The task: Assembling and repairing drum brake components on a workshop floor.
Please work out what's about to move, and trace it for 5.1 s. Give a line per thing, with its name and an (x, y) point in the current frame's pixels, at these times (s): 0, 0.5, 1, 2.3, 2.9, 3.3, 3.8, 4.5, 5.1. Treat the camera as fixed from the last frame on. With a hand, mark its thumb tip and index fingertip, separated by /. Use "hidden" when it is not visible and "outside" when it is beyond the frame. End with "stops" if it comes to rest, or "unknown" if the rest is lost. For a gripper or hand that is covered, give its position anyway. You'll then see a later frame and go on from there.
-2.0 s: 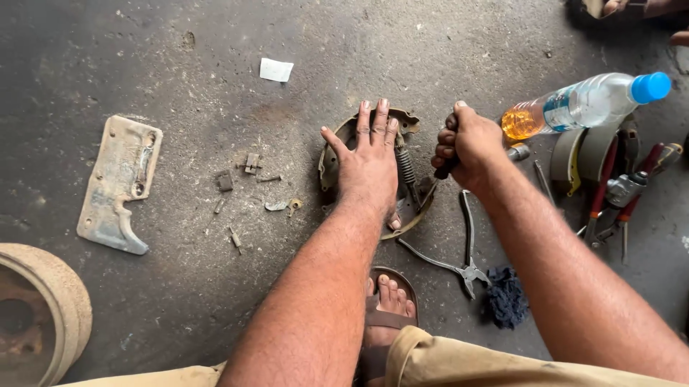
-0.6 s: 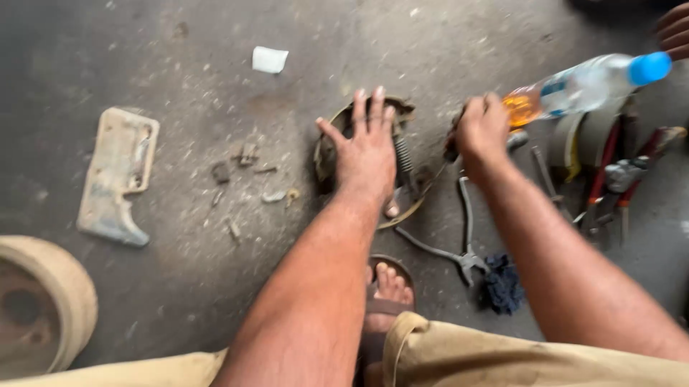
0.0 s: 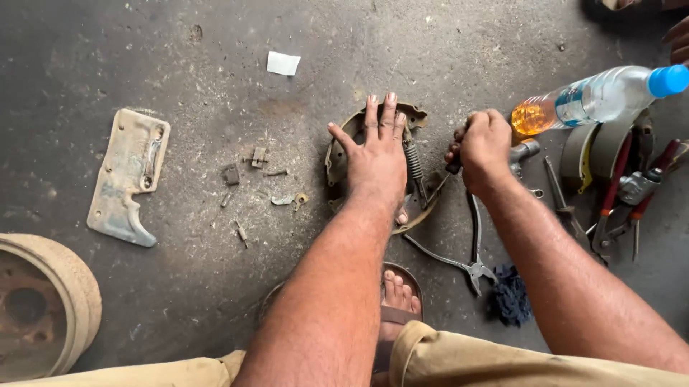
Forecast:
black and yellow screwdriver: (452, 168) (437, 168) (430, 169) hidden hidden (512, 184) (497, 232) stops
rusty curved brake shoe: (347, 126) (349, 122) (350, 120) (346, 121) (335, 132) (359, 126) (450, 135) (397, 131) (392, 168)
brake shoe with lever arm: (416, 215) (422, 211) (421, 210) (413, 216) (411, 215) (427, 217) (427, 241) (457, 245) (476, 257)
adjuster strut with coil spring: (413, 161) (414, 158) (412, 157) (408, 159) (400, 173) (425, 156) (446, 173) hidden hidden
left hand: (397, 214)/(400, 111) (398, 219)/(400, 112) (395, 220)/(399, 114) (389, 211)/(396, 114) (382, 198)/(394, 106) (398, 194)/(415, 105) (423, 138)/(449, 104) (442, 198)/(453, 192) (455, 205)/(461, 201)
right hand: (476, 115)/(470, 117) (436, 104)/(445, 125) (416, 110)/(440, 135) (437, 108)/(425, 148) (526, 51)/(511, 86) (510, 185)/(513, 179) (440, 234)/(469, 226) (478, 221)/(487, 204) (486, 211)/(480, 195)

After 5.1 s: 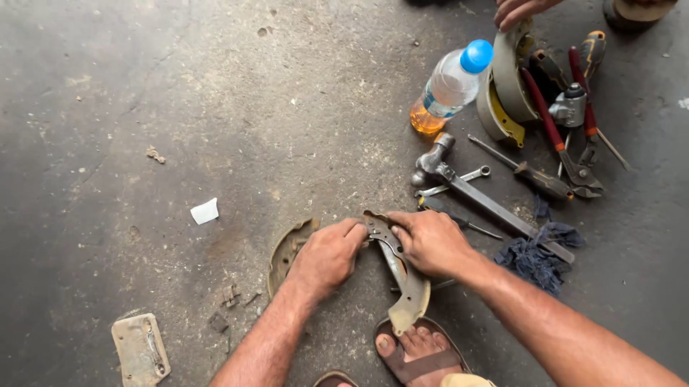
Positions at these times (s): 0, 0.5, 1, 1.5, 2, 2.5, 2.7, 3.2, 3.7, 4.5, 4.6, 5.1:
rusty curved brake shoe: (284, 253) (300, 274) (301, 295) (332, 341) (307, 326) (293, 330) (263, 329) (254, 312) (264, 334) (285, 343) (285, 342) (275, 341)
brake shoe with lever arm: (410, 275) (428, 274) (437, 281) (417, 281) (408, 280) (388, 276) (406, 243) (367, 250) (351, 233) stops
adjuster strut with coil spring: hidden hidden hidden hidden (334, 262) (319, 259) (279, 253) (282, 232) (308, 262) stops
left hand: (361, 244)/(366, 235) (364, 250)/(372, 236) (370, 249)/(371, 245) (358, 246)/(350, 235) (318, 289)/(299, 263) (294, 280)/(293, 264) (251, 277)/(255, 269) (234, 243)/(257, 246) (251, 260)/(275, 266) (267, 268)/(276, 246) (267, 269)/(274, 246) (266, 262)/(275, 244)
right hand: (397, 228)/(391, 214) (403, 233)/(392, 223) (403, 249)/(384, 240) (399, 241)/(383, 222) (396, 242)/(379, 225) (384, 235)/(371, 216) (405, 211)/(397, 191) (374, 224)/(379, 207) (294, 283)/(294, 259) (310, 275)/(306, 254) (308, 277)/(299, 253) (313, 276)/(304, 248)

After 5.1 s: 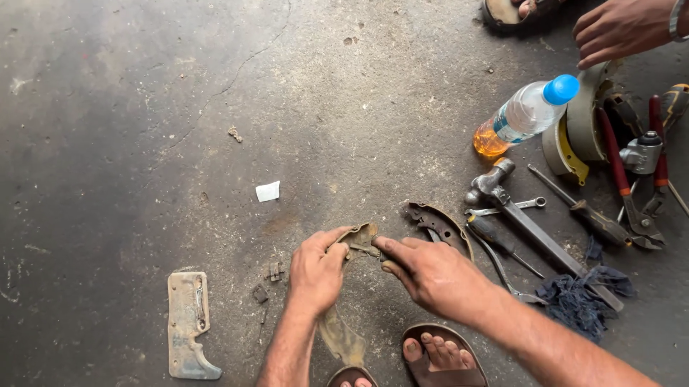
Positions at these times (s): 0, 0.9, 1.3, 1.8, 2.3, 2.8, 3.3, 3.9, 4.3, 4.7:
rusty curved brake shoe: (333, 322) (332, 320) (343, 322) (346, 316) (342, 321) (343, 330) (330, 329) (225, 229) (315, 149) (336, 48)
adjuster strut with coil spring: (381, 255) (383, 267) (388, 278) (409, 301) (407, 299) (411, 308) (403, 298) (436, 272) (420, 255) (426, 260)
left hand: (337, 247)/(344, 233) (334, 254)/(345, 241) (341, 259)/(354, 244) (354, 279)/(375, 261) (354, 281)/(376, 258) (365, 288)/(384, 268) (355, 276)/(370, 257) (225, 203)/(234, 178) (328, 128)/(326, 113) (334, 87)/(292, 62)
right hand: (385, 267)/(378, 240) (387, 278)/(376, 245) (388, 268)/(391, 290) (387, 264)/(375, 278) (389, 271)/(392, 290) (384, 276)/(375, 290) (390, 272)/(379, 285) (423, 258)/(417, 270) (417, 245)/(416, 263) (420, 253)/(420, 270)

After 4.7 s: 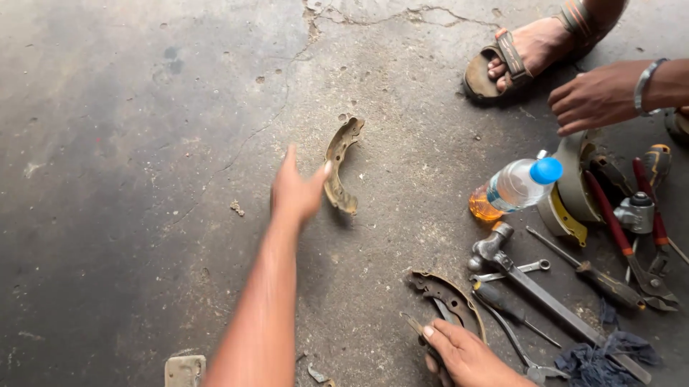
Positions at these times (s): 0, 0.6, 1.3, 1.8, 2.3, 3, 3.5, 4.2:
black and yellow screwdriver: (512, 311) (512, 311) (512, 311) (512, 311) hidden hidden (497, 317) (537, 302)
rusty curved brake shoe: (335, 167) (348, 198) stops
brake shoe with lever arm: (461, 303) (461, 303) (461, 303) (452, 317) (441, 311) (454, 334) (421, 357) (430, 384)
adjuster strut with coil spring: (433, 350) (418, 353) (395, 346) (375, 350) (381, 352) stops
left hand: (330, 172)/(288, 148) (370, 321)/(363, 310) (358, 322)/(357, 313) (347, 329)/(341, 324) (446, 332)/(452, 337) (445, 330)/(448, 340) (399, 334)/(405, 309) (395, 353)/(432, 354)
right hand: (425, 333)/(425, 350) (416, 352)/(397, 310) (426, 352)/(413, 316) (456, 317)/(469, 302) (456, 306)/(469, 309) (464, 321)/(474, 317) (509, 329)/(510, 321) (531, 314)/(546, 287)

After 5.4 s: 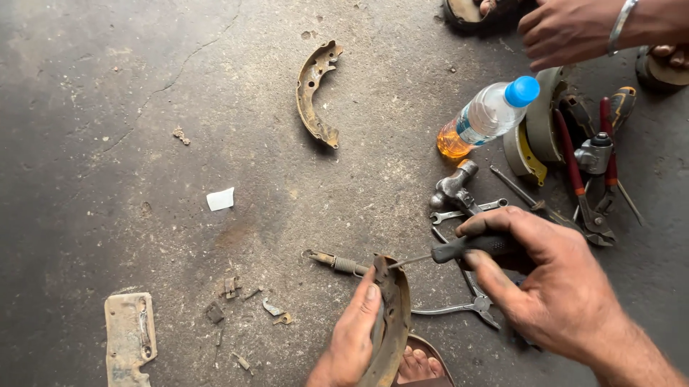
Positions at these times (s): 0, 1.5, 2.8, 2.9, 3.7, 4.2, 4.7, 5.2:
black and yellow screwdriver: (450, 250) (443, 286) (425, 307) (425, 305) (436, 311) stops
brake shoe with lever arm: (392, 316) (374, 295) (369, 308) (368, 306) (390, 334) stops
left hand: (365, 288)/(379, 269) (402, 296)/(373, 276) (390, 308)/(367, 291) (389, 308)/(365, 291) (383, 290)/(387, 285) (391, 288)/(394, 289) (391, 287)/(393, 292) (390, 287)/(390, 287)
right hand: (470, 259)/(465, 230) (457, 304)/(440, 279) (431, 320)/(416, 299) (431, 320)/(415, 299) (440, 323)/(434, 308) (446, 336)/(436, 311) (445, 336)/(438, 309) (443, 332)/(439, 304)

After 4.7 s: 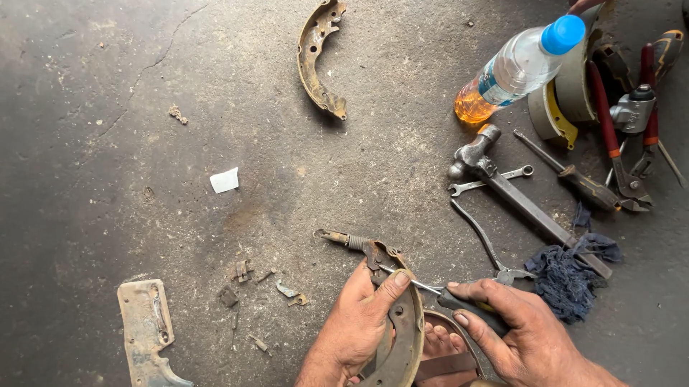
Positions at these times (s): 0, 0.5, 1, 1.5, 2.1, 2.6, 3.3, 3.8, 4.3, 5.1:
black and yellow screwdriver: (452, 299) (450, 296) (454, 297) (455, 297) (456, 298) (460, 294) (460, 293) (456, 281) (460, 289) (461, 288)
brake shoe with lever arm: (407, 319) (405, 320) (408, 321) (411, 322) (417, 325) (415, 319) (419, 326) (422, 319) (417, 324) (406, 325)
right hand: (461, 320)/(453, 291) (459, 315)/(454, 286) (463, 318)/(453, 290) (463, 319)/(453, 292) (471, 316)/(455, 282) (469, 319)/(460, 289) (481, 317)/(462, 283) (493, 321)/(458, 275) (473, 316)/(459, 286) (468, 307)/(462, 283)

